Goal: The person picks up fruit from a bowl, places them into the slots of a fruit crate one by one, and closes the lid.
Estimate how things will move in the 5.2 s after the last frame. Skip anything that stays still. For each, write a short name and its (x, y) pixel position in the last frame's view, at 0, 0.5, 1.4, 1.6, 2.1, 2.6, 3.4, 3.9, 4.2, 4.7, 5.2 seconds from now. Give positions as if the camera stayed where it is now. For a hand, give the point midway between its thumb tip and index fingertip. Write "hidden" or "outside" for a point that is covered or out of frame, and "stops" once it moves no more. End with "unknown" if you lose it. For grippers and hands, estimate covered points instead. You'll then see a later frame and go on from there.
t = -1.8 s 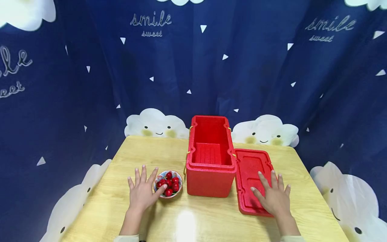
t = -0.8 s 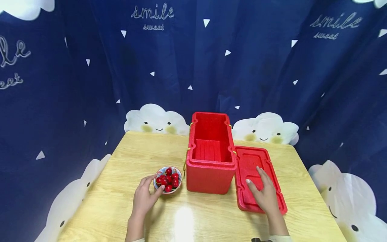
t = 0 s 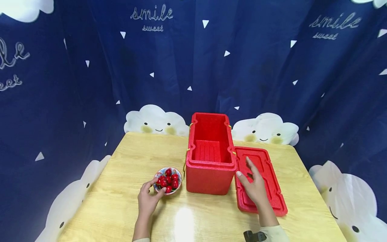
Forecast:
dark red cherry: (163, 183) (163, 183) (163, 183) (163, 183) (159, 182) (160, 181) (162, 175) (168, 168) (171, 160) (173, 151) (177, 140)
left hand: (163, 184) (164, 185) (166, 182) (167, 182) (163, 181) (164, 179) (167, 173) (171, 167) (174, 159) (177, 150) (180, 139)
right hand: (243, 165) (236, 159) (227, 155) stops

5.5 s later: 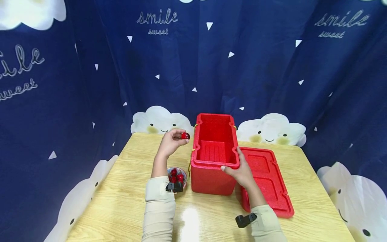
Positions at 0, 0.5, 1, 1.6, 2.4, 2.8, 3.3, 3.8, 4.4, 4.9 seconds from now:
dark red cherry: (185, 136) (194, 138) (203, 139) (214, 140) (217, 144) hidden hidden hidden hidden hidden
left hand: (188, 136) (197, 138) (206, 139) (216, 141) (220, 144) (220, 141) (208, 143) (196, 150) (186, 157) (183, 169)

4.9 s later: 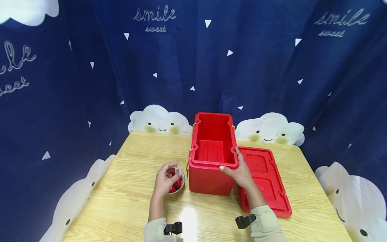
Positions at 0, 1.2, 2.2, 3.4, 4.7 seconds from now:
red cherry with curved stem: hidden (170, 184) (171, 182) (173, 161) (196, 140)
left hand: (181, 169) (178, 183) (180, 183) (176, 161) (199, 140)

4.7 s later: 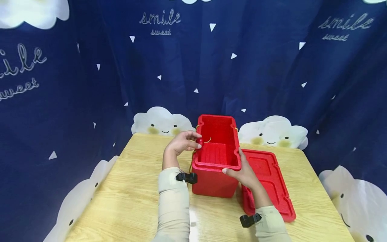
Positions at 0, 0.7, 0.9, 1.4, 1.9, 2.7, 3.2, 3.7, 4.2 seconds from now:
red cherry with curved stem: (200, 142) (217, 140) (219, 142) (219, 145) (220, 149) hidden hidden hidden hidden
left hand: (203, 142) (220, 140) (222, 143) (221, 147) (222, 150) (225, 148) (216, 146) (202, 152) (190, 163)

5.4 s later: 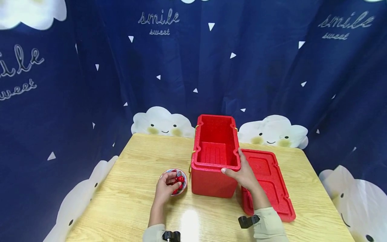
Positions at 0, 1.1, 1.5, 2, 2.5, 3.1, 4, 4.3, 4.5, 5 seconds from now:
red cherry with straight stem: hidden (167, 180) (167, 180) (166, 182) (168, 181) (172, 173) (173, 160) (175, 150) (177, 148) (183, 142)
left hand: (180, 179) (172, 178) (172, 180) (174, 180) (175, 180) (175, 172) (176, 160) (178, 151) (179, 149) (185, 144)

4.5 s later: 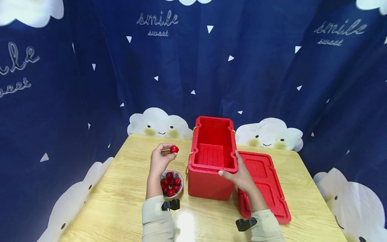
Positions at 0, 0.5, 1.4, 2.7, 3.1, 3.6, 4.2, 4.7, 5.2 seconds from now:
red cherry with straight stem: (174, 149) (181, 144) (188, 137) (205, 135) (211, 139) (215, 141) (221, 144) (218, 156) (218, 156)
left hand: (177, 150) (183, 145) (190, 137) (207, 135) (213, 138) (214, 142) (220, 145) (216, 140) (208, 142)

